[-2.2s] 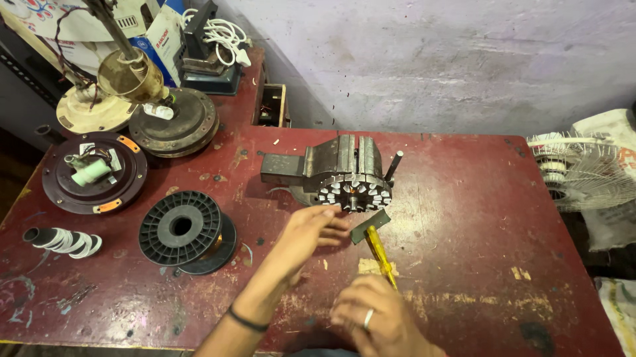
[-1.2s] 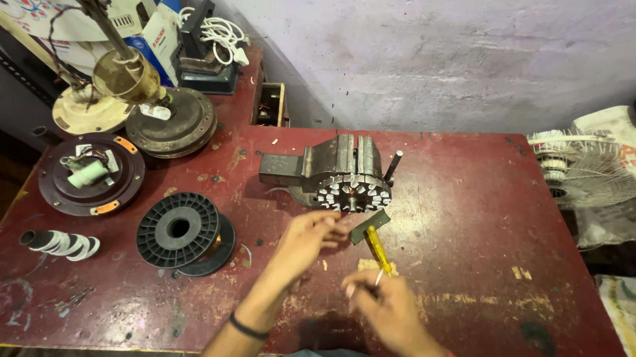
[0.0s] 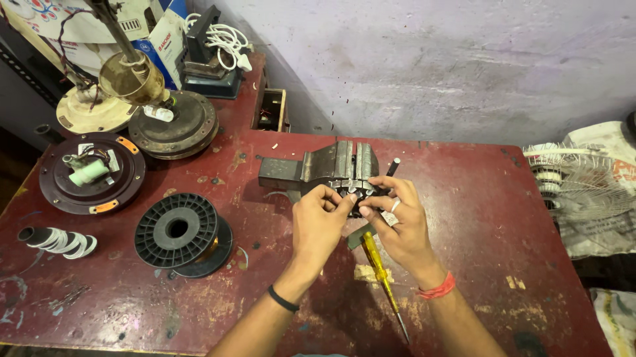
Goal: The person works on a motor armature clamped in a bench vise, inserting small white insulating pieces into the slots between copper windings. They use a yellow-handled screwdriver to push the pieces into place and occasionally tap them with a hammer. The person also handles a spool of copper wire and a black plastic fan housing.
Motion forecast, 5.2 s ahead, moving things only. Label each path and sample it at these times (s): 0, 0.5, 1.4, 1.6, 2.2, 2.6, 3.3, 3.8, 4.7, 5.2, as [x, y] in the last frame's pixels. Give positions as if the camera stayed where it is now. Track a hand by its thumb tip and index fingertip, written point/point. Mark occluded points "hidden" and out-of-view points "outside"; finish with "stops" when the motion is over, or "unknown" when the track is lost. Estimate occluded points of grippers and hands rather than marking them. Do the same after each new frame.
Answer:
thin copper wire strand: hidden hidden hidden hidden [349, 216] [351, 226] [347, 259] [351, 270] hidden hidden
left hand: [352, 195]/[341, 207] [352, 194]/[339, 209] [335, 212]/[344, 210] [338, 220]/[346, 217] [341, 240]/[352, 235] [340, 247]/[352, 241] [336, 299]/[351, 294] [358, 330]/[376, 316] [348, 195]/[336, 210] [349, 193]/[338, 211]
right hand: [363, 212]/[364, 202] [370, 176]/[369, 172] [350, 175]/[345, 171] [351, 177]/[342, 173] [365, 174]/[357, 167] [363, 203]/[364, 171] [360, 207]/[366, 183] [347, 214]/[350, 201] [364, 200]/[366, 195] [366, 166]/[363, 164]

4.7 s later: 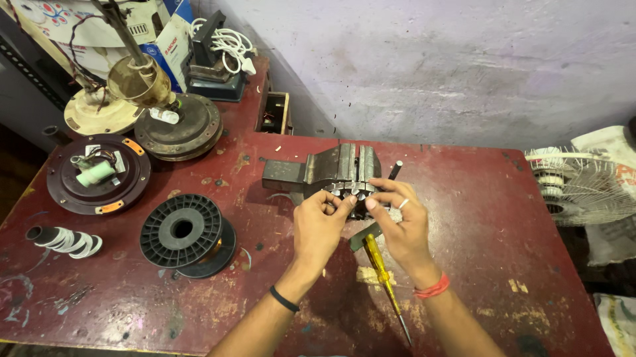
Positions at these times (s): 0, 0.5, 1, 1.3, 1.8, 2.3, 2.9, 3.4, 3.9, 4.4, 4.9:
yellow-handled screwdriver: [387, 285] [387, 285] [387, 285] [387, 285] [387, 285] [387, 285] [387, 285] [387, 285] [387, 285] [379, 276] [457, 179]
thin copper wire strand: hidden hidden [353, 208] [347, 215] [351, 228] [353, 239] [358, 272] hidden hidden hidden hidden
left hand: [352, 197]/[340, 213] [354, 196]/[342, 213] [338, 219]/[348, 219] [329, 234]/[341, 233] [332, 257]/[346, 255] [332, 277]/[348, 276] [342, 322]/[357, 309] [325, 226]/[319, 192] [352, 223]/[354, 204] [350, 223]/[361, 193] [354, 211]/[353, 193]
right hand: [369, 203]/[370, 199] [370, 169]/[368, 167] [358, 170]/[355, 167] [357, 173]/[354, 170] [365, 177]/[354, 173] [363, 175]/[358, 171] [369, 223]/[361, 218] [343, 296]/[340, 291] [349, 353]/[351, 346] [386, 293]/[392, 288] [424, 190]/[423, 184]

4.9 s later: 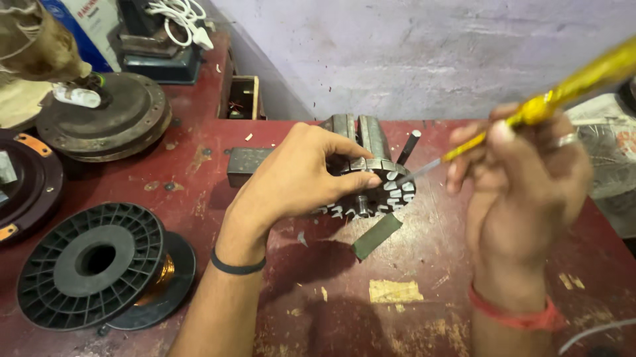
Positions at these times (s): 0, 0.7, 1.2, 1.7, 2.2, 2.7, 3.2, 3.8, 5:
yellow-handled screwdriver: [532, 111] [446, 91] [422, 128] [428, 132] [396, 115] [418, 99] [430, 98] [446, 125] [437, 154]
left hand: [371, 182]/[364, 159] [353, 195]/[372, 156] [358, 197]/[374, 159] [356, 195]/[375, 157] [353, 195]/[373, 151] [355, 195]/[376, 153] [354, 194]/[378, 153] [364, 194]/[374, 154] [371, 217]/[335, 223]
right hand: [498, 124]/[498, 112] [415, 125]/[419, 101] [393, 168]/[385, 151] [404, 163]/[405, 140] [385, 159]/[377, 147] [396, 135]/[393, 121] [408, 132]/[396, 124] [414, 165]/[403, 160] [432, 167]/[440, 145]

